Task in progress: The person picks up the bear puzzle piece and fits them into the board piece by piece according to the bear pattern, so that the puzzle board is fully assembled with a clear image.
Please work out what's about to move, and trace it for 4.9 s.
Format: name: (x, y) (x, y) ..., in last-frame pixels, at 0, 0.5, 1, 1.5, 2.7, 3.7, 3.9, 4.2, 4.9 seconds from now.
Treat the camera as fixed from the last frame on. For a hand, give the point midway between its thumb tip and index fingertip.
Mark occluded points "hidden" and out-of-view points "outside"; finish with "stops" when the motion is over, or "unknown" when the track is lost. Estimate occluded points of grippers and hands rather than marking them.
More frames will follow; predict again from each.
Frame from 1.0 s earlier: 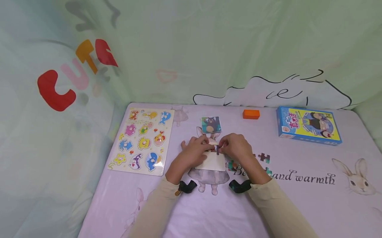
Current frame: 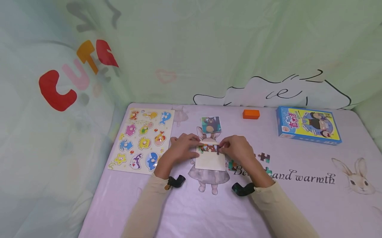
green and brown edge puzzle piece: hidden (232, 156) (232, 156) (234, 155) (220, 152) (207, 156) (205, 157) (204, 157) (202, 155)
left hand: (210, 149) (211, 157) stops
right hand: (228, 149) (236, 148) (240, 151) (244, 155) (231, 152) (218, 153) (216, 153) stops

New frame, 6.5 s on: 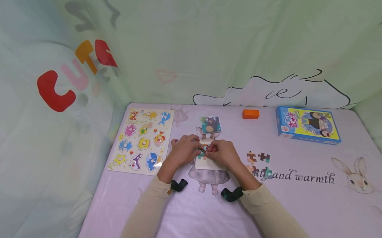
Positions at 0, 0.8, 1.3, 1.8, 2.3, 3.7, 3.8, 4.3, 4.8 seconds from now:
brown bear center puzzle piece: (251, 157) (251, 157) (251, 157) (251, 157) hidden (252, 157) (251, 157) (249, 157) (237, 151)
right hand: (216, 154) (216, 154) (216, 154) (217, 154) (233, 149) (261, 157) (261, 157) (261, 156) (248, 149)

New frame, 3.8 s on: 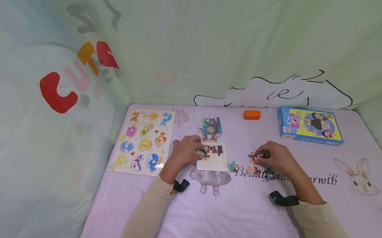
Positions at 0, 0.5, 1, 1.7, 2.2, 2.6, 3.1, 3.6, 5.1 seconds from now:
brown bear center puzzle piece: (253, 158) (251, 158) (238, 152) (220, 154) (213, 157) stops
right hand: (262, 158) (262, 157) (250, 150) (230, 150) (223, 153) stops

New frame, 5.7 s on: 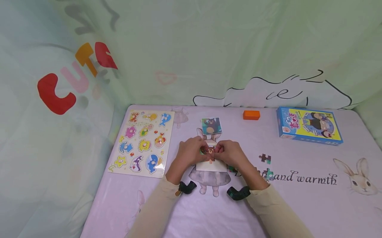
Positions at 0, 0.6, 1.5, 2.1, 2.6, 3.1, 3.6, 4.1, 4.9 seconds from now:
dark brown and teal edge puzzle piece: (265, 159) (265, 159) (265, 159) (265, 158) (265, 158) (254, 154) (233, 155) (224, 157) (219, 157)
right hand: (223, 154) (223, 154) (271, 154) (275, 160) (275, 159) (264, 155) (244, 155) (235, 154) (230, 154)

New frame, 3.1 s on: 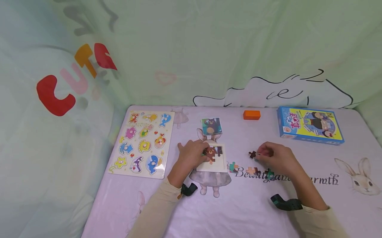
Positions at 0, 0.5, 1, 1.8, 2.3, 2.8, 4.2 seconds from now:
dark brown and teal edge puzzle piece: (254, 155) (233, 156) (224, 157) (220, 157) stops
right hand: (264, 155) (245, 155) (236, 155) (230, 154) stops

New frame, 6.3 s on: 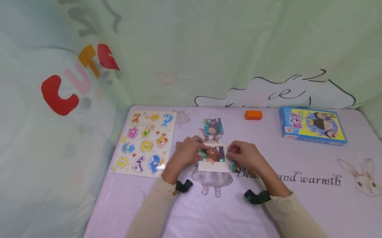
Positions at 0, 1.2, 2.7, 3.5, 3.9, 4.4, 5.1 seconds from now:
teal and orange corner puzzle piece: (235, 167) (235, 166) (205, 161) stops
right hand: (236, 153) (245, 168) (217, 160) (217, 159) stops

